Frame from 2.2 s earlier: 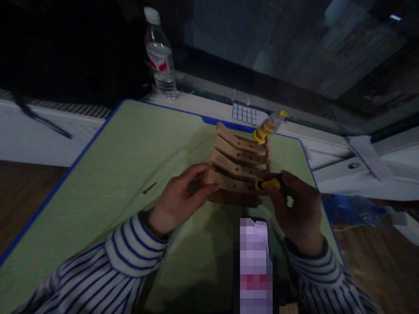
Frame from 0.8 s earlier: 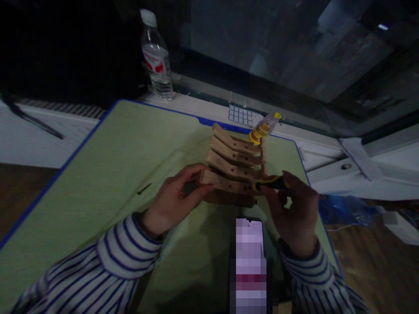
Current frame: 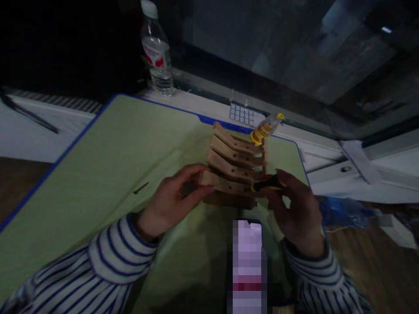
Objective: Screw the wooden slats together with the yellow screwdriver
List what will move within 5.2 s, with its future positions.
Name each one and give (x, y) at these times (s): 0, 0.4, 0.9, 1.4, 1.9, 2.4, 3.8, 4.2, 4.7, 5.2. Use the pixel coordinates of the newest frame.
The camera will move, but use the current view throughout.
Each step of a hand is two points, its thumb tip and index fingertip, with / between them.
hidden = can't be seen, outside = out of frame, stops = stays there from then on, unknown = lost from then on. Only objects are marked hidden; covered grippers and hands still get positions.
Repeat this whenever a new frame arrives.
wooden slat rack: (236, 167) (235, 166) (235, 167) (239, 173) (241, 175) (241, 174) (239, 176) (239, 176) (239, 176) (238, 171)
yellow and black screwdriver: (264, 185) (264, 185) (265, 186) (295, 199) (289, 218) (271, 210) hidden hidden hidden hidden
black screw: (140, 188) (140, 188) (140, 188) (140, 188) (140, 188) (140, 188) (137, 188) (159, 186) hidden hidden
left hand: (212, 188)/(207, 170) (212, 188)/(208, 170) (212, 187)/(208, 170) (216, 190)/(210, 172) (218, 186)/(211, 167) (222, 201)/(210, 169) (145, 192)/(138, 188) (159, 193)/(154, 199) (240, 222)/(235, 220) (216, 197)/(204, 176)
right hand: (264, 196)/(276, 175) (264, 194)/(280, 173) (263, 195)/(278, 175) (298, 209)/(324, 203) (294, 227)/(304, 222) (274, 223)/(275, 213) (252, 247)/(252, 226) (257, 236)/(255, 218) (251, 240)/(238, 223) (260, 210)/(250, 194)

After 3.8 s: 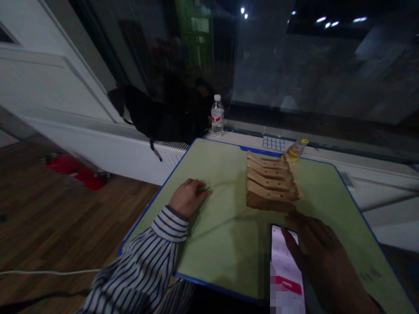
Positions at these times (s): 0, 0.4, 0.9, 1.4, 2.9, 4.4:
black screw: (205, 189) (218, 188) hidden hidden hidden hidden
left hand: (209, 191)/(205, 189) (219, 191)/(214, 196) (272, 207)/(269, 208) (254, 195)/(246, 182) (256, 194)/(251, 184) (254, 192)/(249, 180)
right hand: (285, 237)/(284, 222) (289, 228)/(287, 214) (280, 219)/(270, 205) (290, 207)/(280, 194) (280, 190)/(277, 187) (301, 195)/(299, 185)

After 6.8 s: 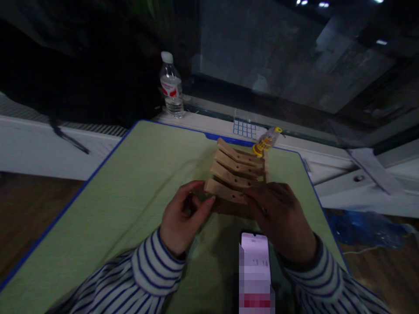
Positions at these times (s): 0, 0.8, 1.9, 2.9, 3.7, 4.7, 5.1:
yellow and black screwdriver: hidden hidden hidden (287, 223) (283, 173) (253, 181) (253, 181)
left hand: (212, 200)/(204, 185) (210, 196)/(209, 181) (214, 198)/(208, 182) (226, 205)/(215, 199) (224, 204)/(222, 192) stops
right hand: (246, 199)/(243, 196) (239, 200)/(235, 200) (267, 207)/(265, 198) (293, 236)/(294, 227) (284, 174)/(298, 142) (253, 185)/(255, 163) (253, 186)/(254, 163)

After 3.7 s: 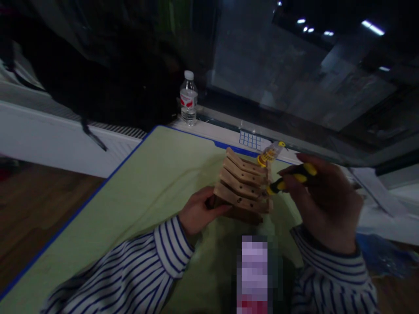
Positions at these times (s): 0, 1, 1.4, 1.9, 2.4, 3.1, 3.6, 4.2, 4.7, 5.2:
yellow and black screwdriver: (285, 181) (258, 186) (258, 186) (257, 187) (256, 188) (256, 189) (259, 189) (263, 184) stops
left hand: (230, 207)/(228, 196) (230, 208)/(228, 198) (231, 209)/(228, 198) (230, 209)/(228, 198) (230, 208)/(227, 199) (230, 209)/(223, 197) (227, 183)/(229, 181) (256, 203)/(249, 194) (250, 198)/(248, 201) (257, 201)/(246, 201)
right hand: (286, 182)/(299, 156) (259, 190)/(262, 171) (258, 191)/(260, 171) (257, 192)/(259, 171) (256, 193)/(258, 174) (256, 192)/(260, 175) (256, 191)/(260, 178) (257, 190)/(262, 178) (260, 194)/(262, 170) (261, 193)/(259, 179)

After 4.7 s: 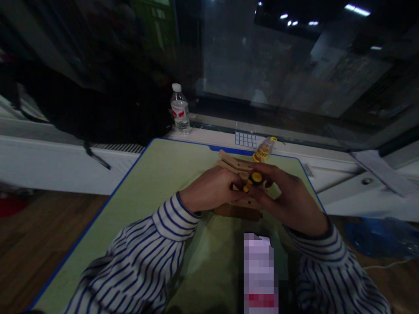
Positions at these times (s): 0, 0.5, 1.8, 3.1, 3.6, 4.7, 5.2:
wooden slat rack: (239, 185) (239, 186) (239, 186) (239, 189) (239, 194) stops
right hand: (251, 190)/(249, 167) (251, 189)/(247, 176) (249, 189)/(248, 176) (249, 192)/(243, 177) (250, 190)/(248, 180) (246, 191)/(252, 180) (243, 192)/(254, 180)

